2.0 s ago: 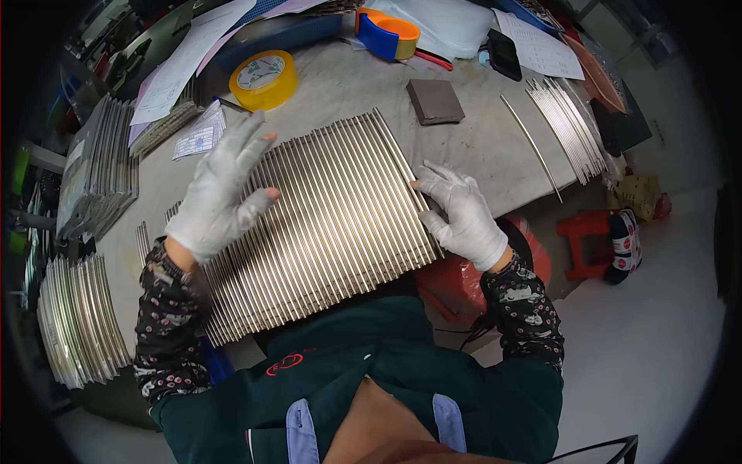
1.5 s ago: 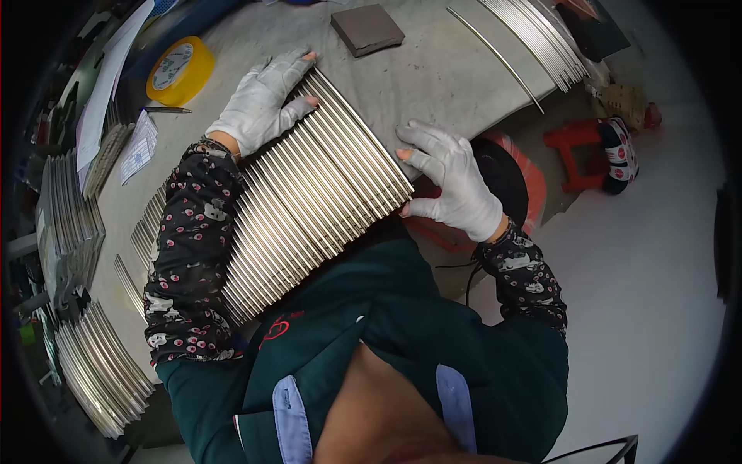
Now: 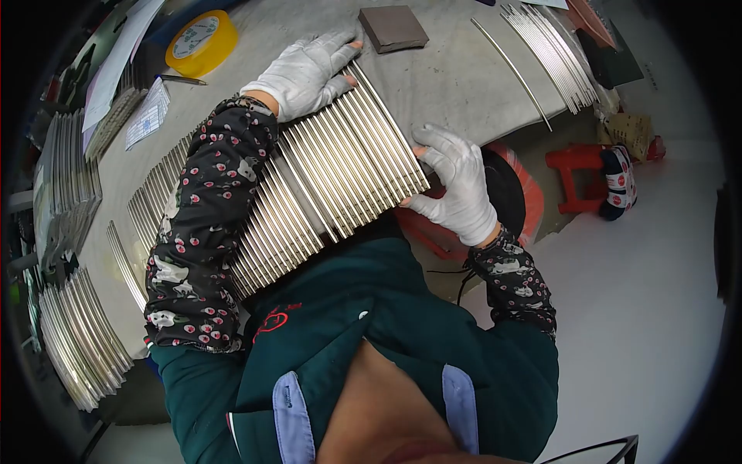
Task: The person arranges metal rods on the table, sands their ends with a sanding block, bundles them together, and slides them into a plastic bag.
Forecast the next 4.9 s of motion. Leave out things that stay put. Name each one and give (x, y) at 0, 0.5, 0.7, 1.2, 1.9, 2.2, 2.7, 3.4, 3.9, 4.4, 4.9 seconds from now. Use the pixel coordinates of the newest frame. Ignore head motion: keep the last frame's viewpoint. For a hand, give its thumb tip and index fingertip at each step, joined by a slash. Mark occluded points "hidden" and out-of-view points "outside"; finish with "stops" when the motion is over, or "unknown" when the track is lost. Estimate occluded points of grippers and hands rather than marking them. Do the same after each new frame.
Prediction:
bundle of shiny metal rods: (345, 157) (347, 159) (320, 128) (321, 157) (322, 161) (318, 144) (313, 149) stops
smaller row of shiny metal rods: (238, 232) (238, 232) (238, 232) (238, 232) (238, 232) (238, 232) (183, 238) (182, 238) (183, 226) (190, 227) (183, 235)
brown sanding block: (393, 28) (393, 28) (393, 28) (393, 28) (393, 28) (393, 28) (393, 28) (382, 12) (386, 20) stops
left hand: (347, 75)/(357, 41) (350, 96)/(359, 54) (387, 211)/(420, 155) (285, 149)/(283, 90) (301, 146)/(304, 88) (272, 195)/(282, 132) (195, 240)/(188, 188) (188, 242)/(182, 192) (190, 239)/(184, 187) (189, 237)/(188, 189) (187, 235)/(179, 188)
right hand: (403, 202)/(415, 148) (411, 201)/(425, 138) (424, 191)/(432, 126) (375, 232)/(362, 139) (360, 227)/(349, 145) (345, 266)/(312, 189) unknown

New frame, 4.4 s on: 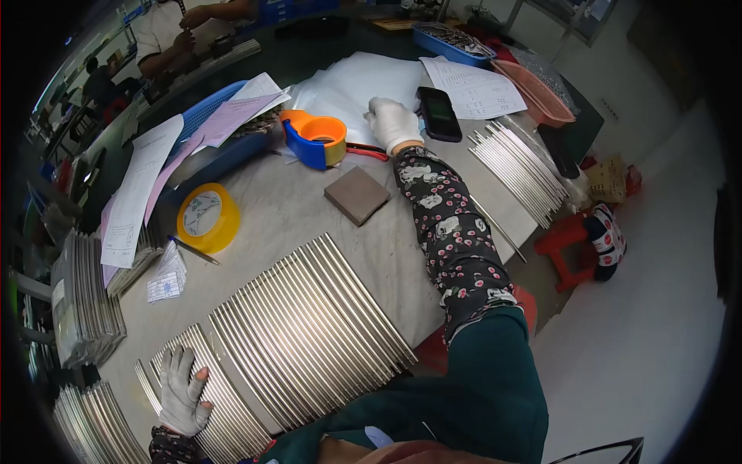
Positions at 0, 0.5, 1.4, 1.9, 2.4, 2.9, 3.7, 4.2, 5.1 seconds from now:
bundle of shiny metal rods: (311, 331) (311, 331) (305, 333) (321, 352) (334, 349) (326, 345) (245, 311) (227, 320) (239, 342)
smaller row of shiny metal rods: (211, 394) (205, 401) (187, 384) stops
clear plastic bag: (371, 93) (365, 119) (377, 187) stops
left hand: (212, 403)/(207, 368) (209, 401)/(199, 366) (258, 311)/(240, 286) (262, 302)/(249, 265) (275, 435)/(290, 375) (349, 393)/(381, 385) (292, 337)/(245, 289) (216, 302)/(183, 253) (220, 321)/(190, 270)
right hand: (367, 115)/(372, 111) (371, 152)/(369, 150) (263, 308)/(263, 263) (316, 327)/(311, 284) (403, 348)/(390, 355) (365, 429)/(342, 417) (181, 369)/(154, 283) (195, 300)/(171, 242) (187, 318)/(185, 280)

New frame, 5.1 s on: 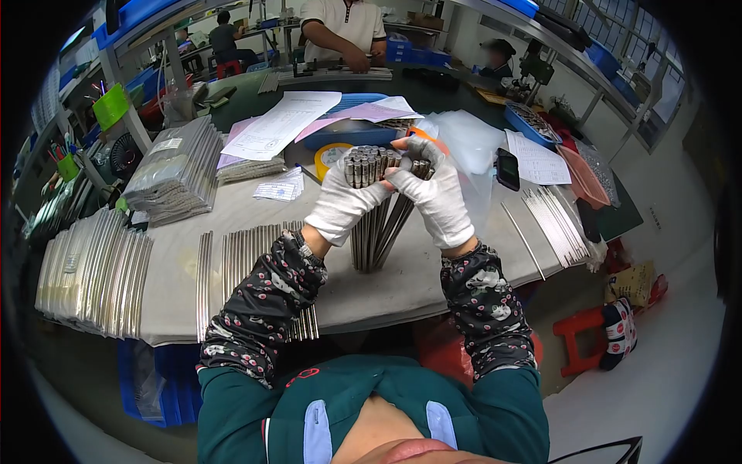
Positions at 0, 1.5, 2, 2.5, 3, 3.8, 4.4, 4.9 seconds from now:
bundle of shiny metal rods: (379, 211) (372, 213) (374, 213) (373, 215) (371, 216) (369, 217) (367, 221) (381, 213)
left hand: (394, 183)/(389, 157) (386, 180)/(381, 161) (382, 179)/(382, 160) (382, 182)/(382, 162) (378, 181)/(380, 163) (372, 190)/(375, 175) (377, 195)/(378, 184) (396, 239)/(394, 205)
right hand: (390, 166)/(395, 154) (379, 164)/(382, 146) (378, 164)/(380, 143) (371, 172)/(375, 156) (372, 172)/(371, 155) (367, 168)/(367, 159) (360, 181)/(352, 160) (346, 223)/(362, 159)

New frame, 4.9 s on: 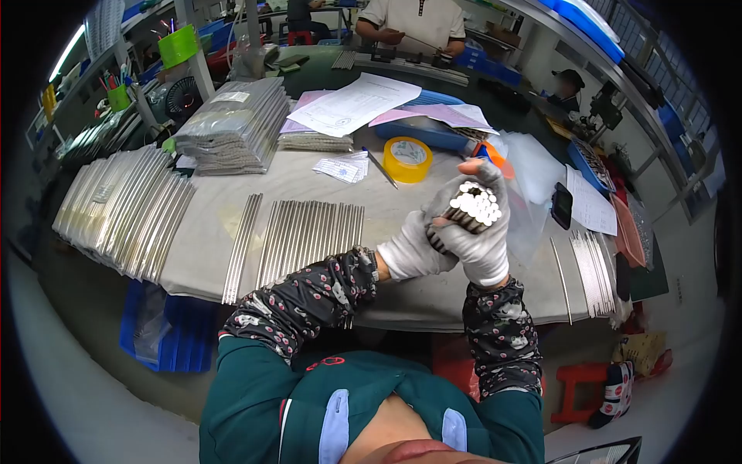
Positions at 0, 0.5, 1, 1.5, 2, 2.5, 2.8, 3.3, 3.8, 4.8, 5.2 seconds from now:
bundle of shiny metal rods: (458, 223) (431, 211) (444, 218) (445, 207) (450, 222) (409, 311) (429, 245) (442, 210) (441, 215) (486, 330) (518, 340)
brown sanding block: hidden (469, 225) (494, 212) (493, 169) (443, 247) (443, 247) (443, 247) (473, 229) (460, 150) (453, 207) (453, 207)
clear plastic bag: (522, 220) (522, 220) (522, 220) (522, 220) (522, 220) (522, 220) (522, 220) (522, 220) (522, 220) (522, 220) (557, 235)
left hand: (461, 251)/(468, 216) (453, 213)/(443, 179) (462, 231)/(460, 180) (464, 216)/(461, 175) (451, 255)/(454, 217) (415, 226)/(433, 255) (470, 227)/(465, 201) (468, 211)/(462, 173) (470, 208)/(469, 173) (488, 331)/(493, 325) (521, 244)/(533, 239)
right hand: (427, 225)/(457, 163) (457, 230)/(460, 211) (487, 223)/(501, 208) (497, 180)/(499, 161) (432, 210)/(457, 173) (368, 311)/(377, 302) (382, 317)/(377, 308) (468, 233)/(484, 210) (482, 166)/(488, 136) (473, 391)/(460, 358) (494, 388)/(493, 362)

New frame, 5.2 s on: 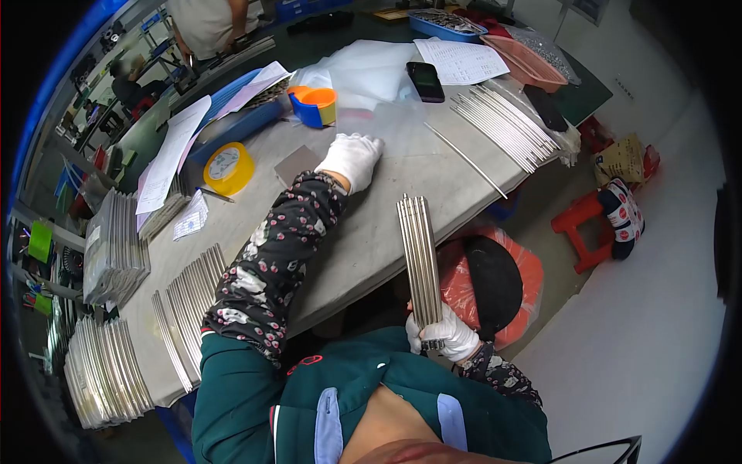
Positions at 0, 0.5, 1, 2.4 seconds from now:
bundle of shiny metal rods: (421, 267) (408, 263) (372, 292) (342, 260)
clear plastic bag: (385, 128) (386, 159) (365, 213) (334, 271)
left hand: (364, 163)/(377, 146) (364, 208)/(364, 199) (336, 309)/(333, 303) (332, 379)/(322, 377)
right hand: (421, 337)/(408, 306) (417, 342)/(401, 309) (391, 362)/(370, 333) (334, 294)/(322, 276)

